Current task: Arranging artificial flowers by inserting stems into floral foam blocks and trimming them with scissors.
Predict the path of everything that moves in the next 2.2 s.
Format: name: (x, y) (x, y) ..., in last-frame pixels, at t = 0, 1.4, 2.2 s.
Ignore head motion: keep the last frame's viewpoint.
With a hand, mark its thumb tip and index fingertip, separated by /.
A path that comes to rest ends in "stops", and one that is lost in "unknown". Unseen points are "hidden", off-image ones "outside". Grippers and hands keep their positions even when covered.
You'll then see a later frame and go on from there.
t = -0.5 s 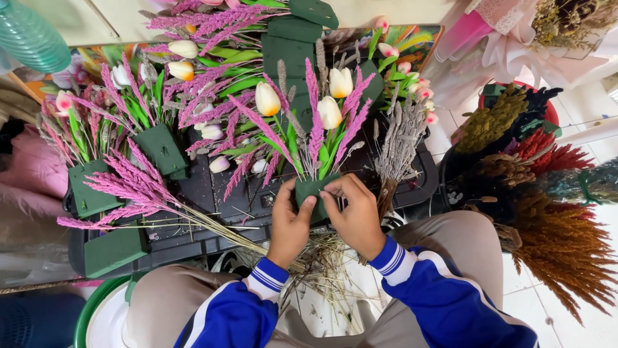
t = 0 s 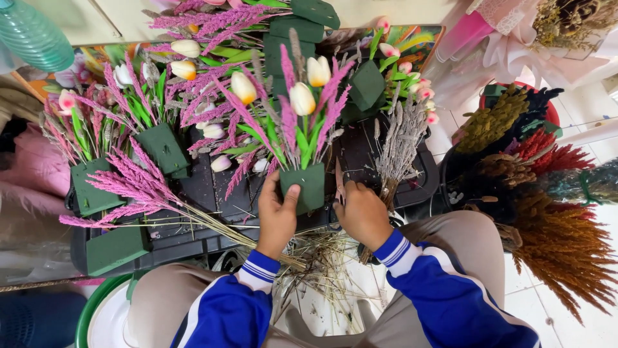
green foam block with tulips and pink sprigs: (297, 150) (264, 132) (271, 136)
scissors: (340, 186) (327, 175) (323, 175)
left hand: (296, 185)/(289, 170) (259, 166)/(254, 147) (264, 169)/(260, 151)
right hand: (337, 205)/(347, 195) (350, 190)/(343, 168) (348, 184)/(340, 168)

